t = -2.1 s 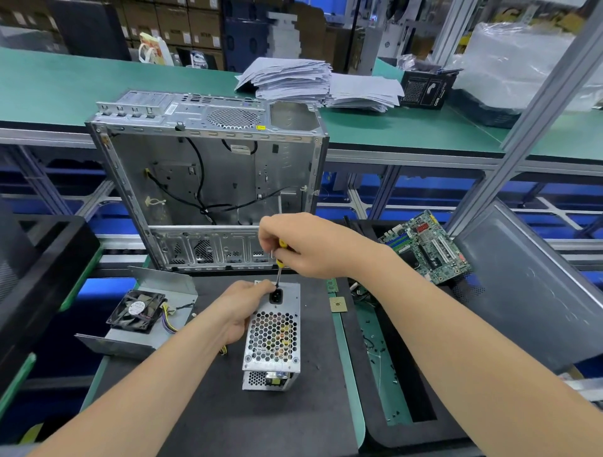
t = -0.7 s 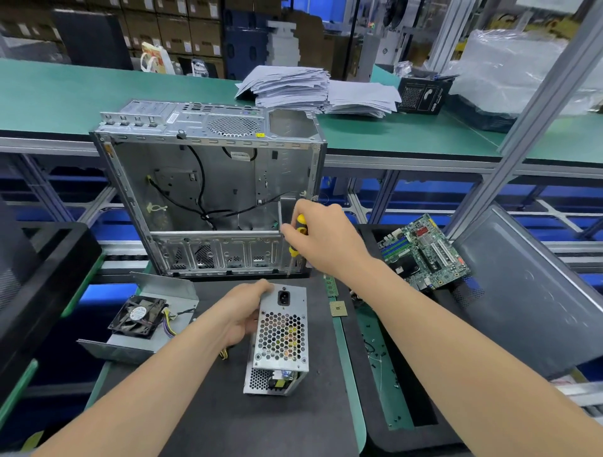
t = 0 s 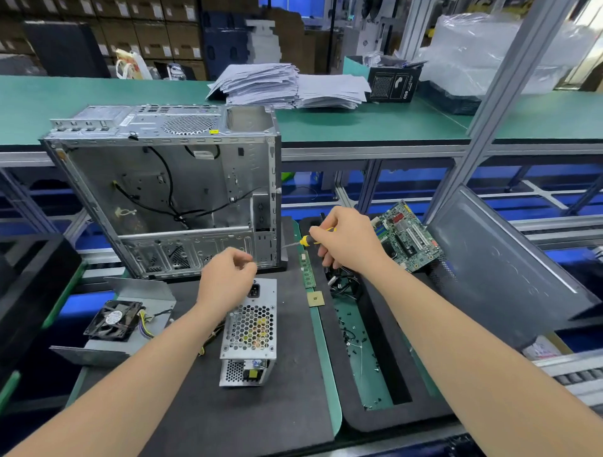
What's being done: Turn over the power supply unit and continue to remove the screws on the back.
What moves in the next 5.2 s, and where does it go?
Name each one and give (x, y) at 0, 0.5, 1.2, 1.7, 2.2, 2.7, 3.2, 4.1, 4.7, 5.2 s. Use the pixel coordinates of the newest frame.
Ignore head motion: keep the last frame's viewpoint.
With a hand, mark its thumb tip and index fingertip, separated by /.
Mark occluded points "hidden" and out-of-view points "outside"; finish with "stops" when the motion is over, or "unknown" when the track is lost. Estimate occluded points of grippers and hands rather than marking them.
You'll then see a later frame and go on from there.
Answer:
silver power supply unit: (250, 331) (250, 331) (251, 342) (276, 337) (249, 341) (247, 336) stops
yellow and black screwdriver: (307, 240) (362, 264) (240, 266) (261, 263) (225, 276) (241, 259) (339, 268) (384, 303) (382, 304) (366, 289)
left hand: (250, 262)/(253, 257) (283, 258)/(299, 251) (219, 332)/(215, 316) (226, 302)/(219, 304) (211, 323)/(200, 335) (207, 302)/(211, 301) (283, 268)/(294, 270) (344, 346)/(349, 344) (340, 341)/(348, 335) (342, 292)/(346, 291)
right hand: (318, 230)/(322, 240) (366, 285)/(356, 279) (219, 307)/(250, 270) (251, 312)/(265, 280) (214, 309)/(237, 277) (213, 283)/(249, 271) (331, 278)/(344, 284) (386, 336)/(386, 320) (383, 339)/(384, 322) (368, 293)/(366, 305)

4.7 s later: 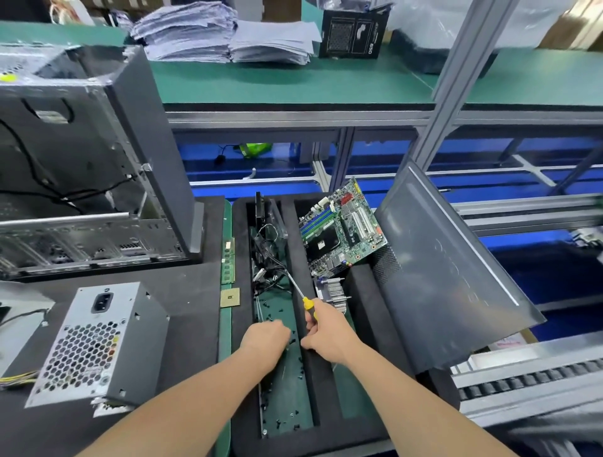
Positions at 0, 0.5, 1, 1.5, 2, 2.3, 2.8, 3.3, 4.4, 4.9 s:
yellow and black screwdriver: (308, 303) (280, 290) (144, 256) (87, 262) (91, 256) (93, 253) (92, 256) (51, 265) (59, 273) (48, 280)
small screw: hidden (254, 278) (98, 277) (51, 283) (60, 275) (66, 272) (67, 276) (55, 302) (43, 324) (38, 331)
left hand: (260, 344)/(272, 337) (246, 294)/(251, 293) (97, 288)/(93, 278) (49, 290)/(47, 285) (55, 280)/(57, 280) (67, 283)/(65, 279) (67, 286)/(64, 281) (83, 301)/(76, 300) (88, 322)/(106, 314) (90, 322)/(109, 313)
right hand: (305, 345)/(307, 325) (280, 295)/(279, 309) (151, 262)/(150, 253) (96, 264)/(88, 252) (100, 257)/(89, 248) (102, 255)/(92, 245) (101, 257)/(89, 248) (46, 246)/(60, 231) (42, 247)/(46, 238) (26, 258)/(32, 244)

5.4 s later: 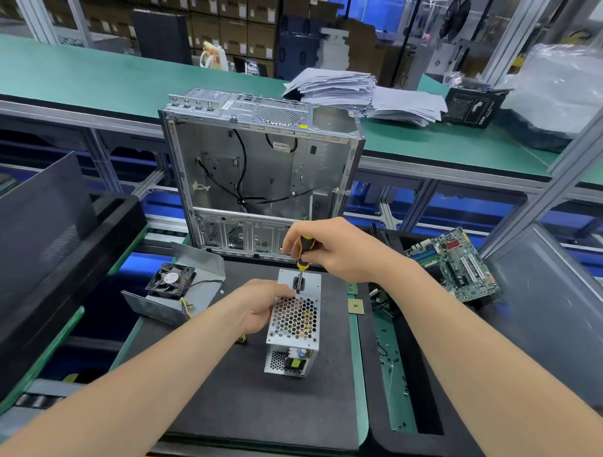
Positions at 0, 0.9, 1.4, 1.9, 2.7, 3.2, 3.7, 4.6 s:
yellow and black screwdriver: (302, 263) (303, 265) (304, 263) (306, 264) (301, 263) (309, 262) (296, 266) (296, 277)
right hand: (308, 254)/(291, 252) (308, 259)/(297, 260) (290, 246)/(299, 242) (303, 238)/(289, 245) (314, 253)/(297, 257) (297, 224)/(328, 234) (307, 264)/(293, 270) (296, 265)/(289, 265)

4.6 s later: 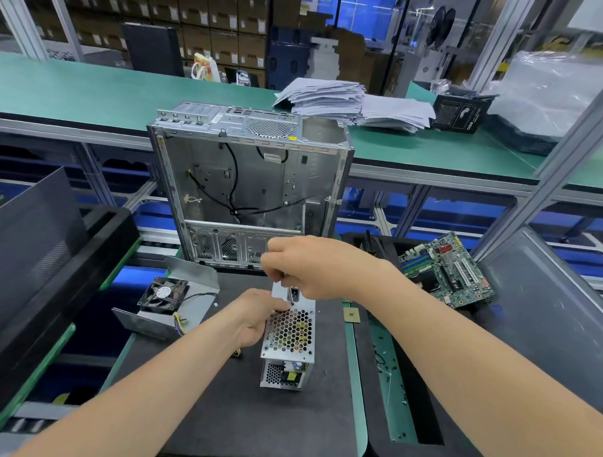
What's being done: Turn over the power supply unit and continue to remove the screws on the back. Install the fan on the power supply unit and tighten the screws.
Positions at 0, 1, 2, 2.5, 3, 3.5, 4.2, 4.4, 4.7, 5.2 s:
silver power supply unit: (288, 335) (289, 335) (288, 334) (288, 336) (288, 335) (288, 335) (297, 332) (310, 348) (315, 363) (300, 348)
yellow and black screwdriver: (289, 289) (299, 277) (308, 273) (285, 267) (307, 272) (291, 273) (336, 223) (343, 235) (343, 279) (327, 299)
left hand: (290, 308)/(288, 305) (289, 309)/(288, 305) (289, 311)/(286, 307) (290, 306)/(283, 301) (288, 309)/(288, 306) (289, 309)/(290, 306) (310, 308)/(303, 293) (325, 329)/(324, 312) (333, 370)/(340, 360) (316, 372)/(304, 368)
right hand: (289, 277)/(282, 277) (275, 261)/(299, 253) (283, 237)/(326, 252) (278, 279)/(277, 271) (288, 239)/(323, 249) (279, 272)/(282, 261) (327, 220)/(326, 216) (346, 242)/(336, 241) (346, 283)/(335, 286) (310, 307)/(313, 300)

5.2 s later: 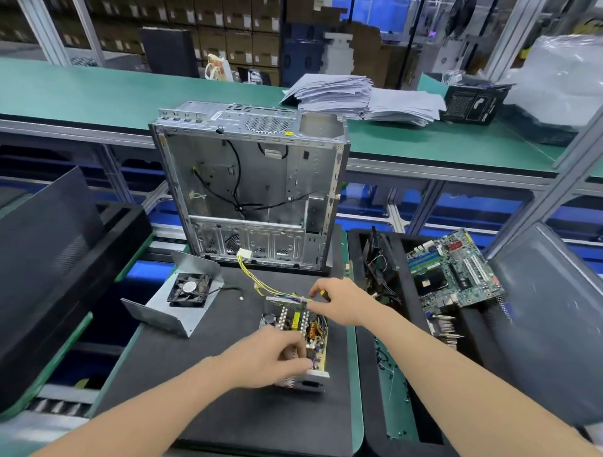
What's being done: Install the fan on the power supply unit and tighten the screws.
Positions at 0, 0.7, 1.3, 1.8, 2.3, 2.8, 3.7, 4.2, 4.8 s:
silver power supply unit: (297, 341) (289, 343) (287, 341) (290, 345) (287, 345) (280, 343) (281, 342) (283, 341) (287, 341)
yellow and black screwdriver: (325, 294) (324, 293) (312, 279) (347, 313) (321, 316) (302, 330) (303, 324) (303, 324) (309, 321)
black cooling fan: (189, 289) (192, 279) (201, 290) (254, 304) (230, 314) (219, 307) (220, 308) (222, 313) (232, 310)
left hand: (310, 364)/(300, 361) (221, 282)/(184, 276) (229, 288)/(199, 289) (276, 297)/(264, 280) (237, 290)/(244, 303) (239, 290)/(251, 306) (246, 291)/(253, 314) (248, 290)/(252, 307) (252, 288)/(255, 301)
right hand: (307, 302)/(312, 295) (302, 301)/(310, 298) (292, 285)/(296, 283) (304, 268)/(302, 288) (310, 321)/(325, 334) (295, 334)/(311, 321) (298, 330)/(306, 322) (299, 328)/(309, 322) (295, 326)/(308, 318)

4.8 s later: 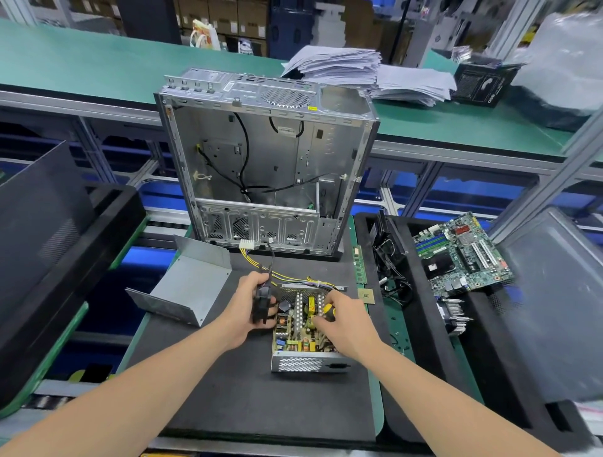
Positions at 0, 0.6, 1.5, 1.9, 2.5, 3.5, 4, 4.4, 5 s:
yellow and black screwdriver: (328, 309) (342, 282) (370, 282) (380, 307) (390, 336) (368, 317) (377, 329) (386, 348) (380, 355)
black cooling fan: (261, 302) (273, 292) (306, 279) (302, 323) (303, 343) (305, 344) (310, 347) hidden hidden
left hand: (270, 276)/(269, 289) (279, 269)/(274, 271) (307, 266)/(300, 261) (307, 310)/(299, 301) (308, 351)/(309, 336) (308, 344)/(302, 347) (330, 317)/(337, 315) (341, 329)/(340, 330) (342, 339)/(342, 334)
right hand: (314, 314)/(326, 306) (323, 285)/(325, 284) (333, 252)/(336, 263) (341, 296)/(343, 295) (343, 327)/(351, 327) (349, 329)/(349, 328) (349, 330)/(349, 330) (351, 334)/(351, 334) (348, 339)/(346, 334)

